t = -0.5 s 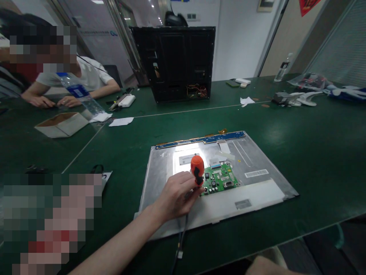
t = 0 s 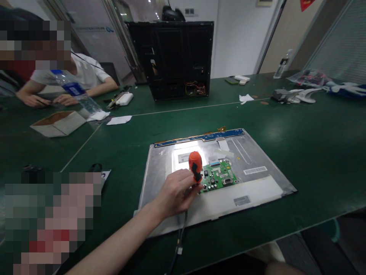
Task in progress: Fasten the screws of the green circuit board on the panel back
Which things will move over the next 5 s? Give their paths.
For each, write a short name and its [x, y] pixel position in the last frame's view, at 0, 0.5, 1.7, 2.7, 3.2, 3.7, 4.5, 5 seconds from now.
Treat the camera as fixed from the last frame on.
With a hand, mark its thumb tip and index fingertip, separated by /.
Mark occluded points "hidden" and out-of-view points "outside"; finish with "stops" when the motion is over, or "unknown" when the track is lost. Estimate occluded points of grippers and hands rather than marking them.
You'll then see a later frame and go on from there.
orange and black screwdriver: [196, 167] [197, 165] [203, 164] [200, 167] [202, 171] [205, 169] [199, 166] [202, 165]
left hand: [200, 184]/[198, 190] [199, 184]/[198, 189] [199, 189]/[201, 191] [194, 192]/[194, 198] [195, 194]/[197, 195] stops

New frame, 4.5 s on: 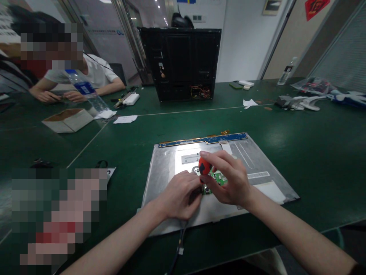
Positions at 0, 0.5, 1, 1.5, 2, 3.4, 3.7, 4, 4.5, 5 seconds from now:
orange and black screwdriver: [205, 167] [208, 166] [215, 167] [207, 166] [208, 169] [211, 164] [207, 163] [208, 165] stops
right hand: [205, 174]/[198, 155] [205, 175]/[202, 155] [204, 175]/[212, 155] [209, 176]/[207, 147] [200, 178]/[204, 159] [206, 177]/[206, 148] [201, 173]/[201, 145] [202, 175]/[201, 145] [203, 175]/[202, 145] [204, 176]/[205, 147]

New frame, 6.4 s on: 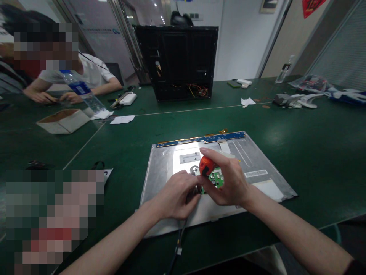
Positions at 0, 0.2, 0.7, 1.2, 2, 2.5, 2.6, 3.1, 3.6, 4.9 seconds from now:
orange and black screwdriver: [206, 167] [206, 167] [206, 168] [207, 170] [207, 168] [211, 166] [214, 163] [243, 134] [245, 139] [256, 133]
left hand: [196, 196]/[196, 197] [197, 194]/[196, 197] [197, 194]/[197, 196] [197, 194]/[200, 193] [196, 195]/[197, 195] [195, 195]/[196, 197] [195, 194]/[196, 194] [190, 165]/[191, 167] [197, 155]/[194, 156] [225, 163]/[226, 165]
right hand: [203, 177]/[199, 151] [202, 176]/[200, 152] [202, 178]/[200, 152] [201, 179]/[201, 153] [202, 177]/[200, 152] [205, 176]/[206, 150] [208, 171]/[211, 144] [237, 135]/[249, 124] [242, 137]/[248, 136] [255, 129]/[259, 128]

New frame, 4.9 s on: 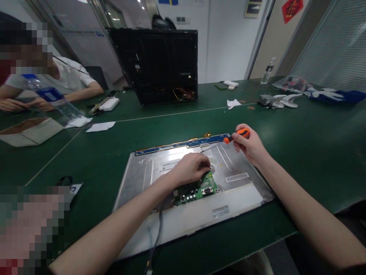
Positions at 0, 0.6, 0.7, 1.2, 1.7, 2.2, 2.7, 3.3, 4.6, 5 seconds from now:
orange and black screwdriver: [233, 137] [233, 137] [234, 138] [232, 143] [230, 145] [228, 146] [227, 146] [224, 147] [220, 147] [220, 147]
right hand: [230, 134]/[238, 132] [230, 132]/[240, 126] [230, 131]/[241, 126] [226, 145]/[241, 117] [224, 147]/[234, 121] [223, 147]/[233, 121] [222, 148]/[230, 122] [218, 153]/[231, 122] [215, 158]/[226, 126] [212, 159]/[227, 127]

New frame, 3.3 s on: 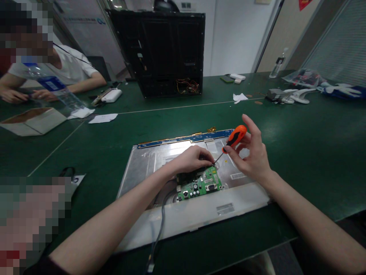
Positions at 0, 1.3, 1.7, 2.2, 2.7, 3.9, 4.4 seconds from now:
right hand: [224, 148]/[241, 115] [221, 154]/[236, 120] [218, 155]/[237, 121] [221, 154]/[237, 119] stops

